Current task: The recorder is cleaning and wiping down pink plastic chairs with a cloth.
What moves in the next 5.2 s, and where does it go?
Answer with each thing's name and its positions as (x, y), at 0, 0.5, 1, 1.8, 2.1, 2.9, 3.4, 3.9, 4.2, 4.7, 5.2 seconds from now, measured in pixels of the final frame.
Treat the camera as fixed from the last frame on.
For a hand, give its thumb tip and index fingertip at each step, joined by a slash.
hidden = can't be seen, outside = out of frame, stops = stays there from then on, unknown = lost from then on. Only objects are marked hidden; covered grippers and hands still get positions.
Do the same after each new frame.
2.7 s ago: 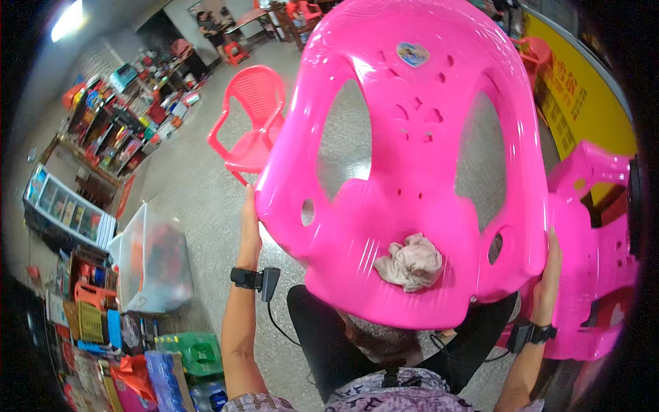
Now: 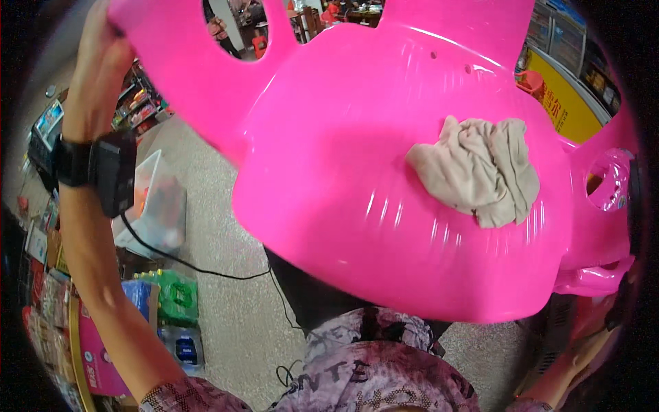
pink plastic armchair: (432, 93) (397, 86) (367, 78) (300, 135) (296, 165) (282, 172) (290, 185) (291, 180) (285, 187) stops
left hand: outside (92, 13)/outside (72, 50)/(81, 39) (102, 205)/(109, 196) (149, 224)/(159, 219) (171, 244)/(178, 243) (177, 246)/(185, 242) (180, 243)/(188, 240) stops

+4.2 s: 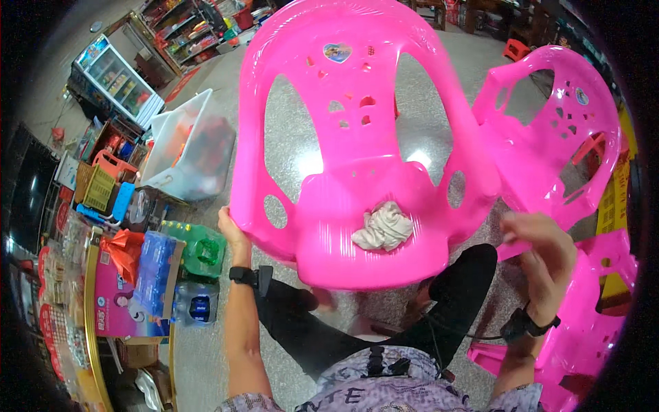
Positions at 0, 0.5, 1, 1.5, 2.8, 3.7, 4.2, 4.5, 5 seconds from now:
pink plastic armchair: (360, 170) (358, 167) (359, 165) (362, 166) (375, 164) (393, 178) (393, 171) (396, 169) (394, 166)
left hand: (223, 206)/(233, 205) (223, 202)/(234, 202) (223, 202)/(233, 199) (234, 202)/(243, 203) (303, 244)/(303, 239) (345, 238)/(339, 223) (347, 240)/(343, 226) (346, 244)/(342, 231) (348, 246)/(344, 234)

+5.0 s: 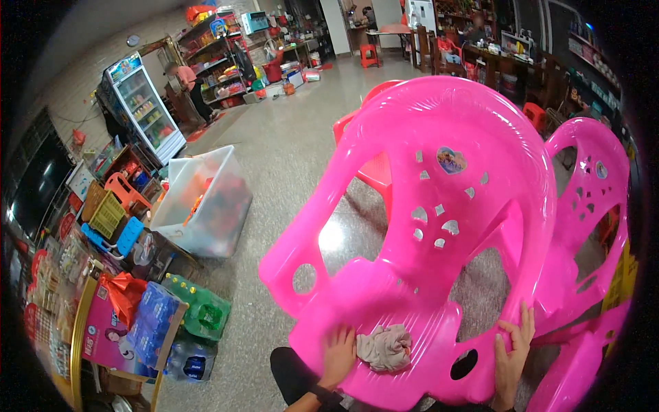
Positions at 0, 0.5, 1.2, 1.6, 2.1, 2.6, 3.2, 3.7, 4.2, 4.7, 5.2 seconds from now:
pink plastic armchair: (412, 273) (411, 273) (409, 278) (408, 273) (412, 283) (408, 282) (414, 281) (409, 290) (411, 302) (400, 279) (414, 272)
beige cloth: (384, 348) (384, 348) (384, 348) (384, 348) (384, 348) (384, 348) (384, 348) (384, 348) (384, 348) (380, 326) (332, 294)
left hand: (354, 340)/(352, 329) (356, 339)/(353, 328) (361, 335)/(357, 322) (366, 327)/(362, 314) (358, 328)/(355, 315) (359, 329)/(356, 316) (357, 327)/(354, 318) (350, 321)/(348, 313) (291, 341)/(289, 330) (297, 338)/(316, 333) (322, 336)/(336, 335)
right hand: (499, 339)/(501, 331) (504, 333)/(506, 326) (508, 324)/(508, 319) (518, 311)/(516, 304) (510, 314)/(508, 309) (512, 313)/(509, 308) outside (314, 400)/(307, 395) (384, 372)/(381, 358) (376, 339)/(383, 318) (326, 302)/(334, 282)

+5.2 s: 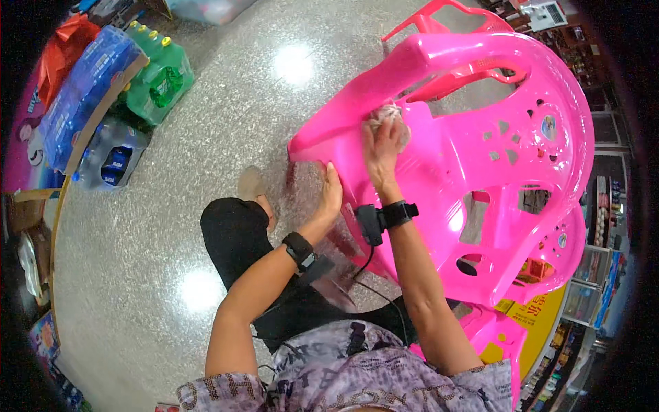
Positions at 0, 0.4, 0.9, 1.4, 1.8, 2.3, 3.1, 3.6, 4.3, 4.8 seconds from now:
pink plastic armchair: (453, 160) (464, 153) (461, 166) (450, 158) (453, 162) (459, 156) (451, 157) (467, 154) (464, 156) (459, 147)
beige cloth: (387, 124) (343, 144) (353, 178) (396, 253) (391, 248) (333, 165) (377, 52) (330, 147) (386, 219) (386, 222)
left hand: (330, 163)/(330, 168) (312, 154)/(325, 151) (299, 147)/(313, 148) (299, 151)/(304, 154) (310, 157)/(316, 162) (312, 149)/(322, 153) (320, 162)/(325, 170) (328, 142)/(336, 146) (347, 199)/(348, 218) (350, 230)/(347, 229)
right hand: (368, 126)/(389, 112) (338, 191)/(330, 170) (345, 227)/(337, 214) (396, 286)/(397, 275) (376, 272)/(376, 259) (341, 159)/(340, 150) (384, 74)/(373, 54) (350, 172)/(349, 168) (385, 254)/(386, 236) (384, 257)/(386, 239)

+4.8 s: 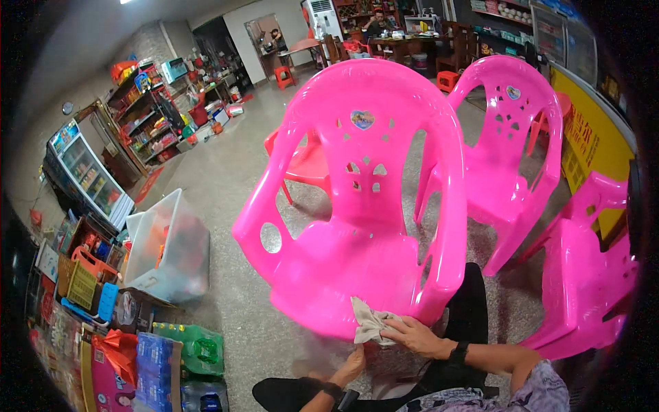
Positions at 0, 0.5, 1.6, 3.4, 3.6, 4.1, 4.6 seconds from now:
pink plastic armchair: (360, 225) (354, 205) (362, 226) (346, 204) (347, 208) (341, 213) (317, 221)
beige cloth: (371, 322) (340, 296) (393, 306) (417, 123) (426, 123) (426, 134) (373, 143)
left hand: (368, 344)/(376, 341) (332, 313)/(355, 312) (334, 309)/(347, 308) (421, 243)/(386, 222) (421, 242)/(389, 223) (403, 278)/(370, 256) (350, 344)/(313, 319)
right hand: (400, 339)/(382, 331) (361, 313)/(345, 300) (409, 309)/(395, 301) (417, 130)/(424, 110) (428, 119)/(430, 115) (427, 136)/(437, 124) (372, 156)/(380, 123)

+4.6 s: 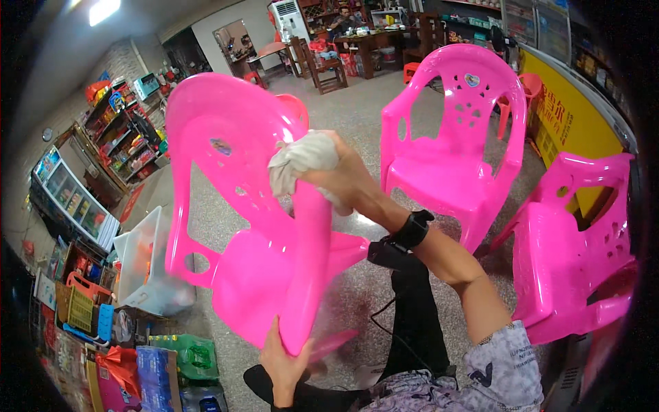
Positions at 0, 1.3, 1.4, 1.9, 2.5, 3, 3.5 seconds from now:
pink plastic armchair: (270, 232) (255, 294) (251, 303) (257, 316) (262, 321) (270, 327) (280, 329)
beige cloth: (302, 160) (305, 354) (309, 361) (348, 358) (325, 336) outside (287, 366)
left hand: (311, 340)/(275, 319) (191, 387)/(197, 363) (197, 394)/(204, 376) (215, 381)/(220, 366) (185, 383)/(191, 373) (216, 402)/(211, 397) outside
right hand: (300, 173)/(310, 139) (308, 345)/(290, 340) (310, 350)/(294, 347) (347, 360)/(330, 352) (334, 347)/(321, 322) outside (300, 357)/(284, 352)

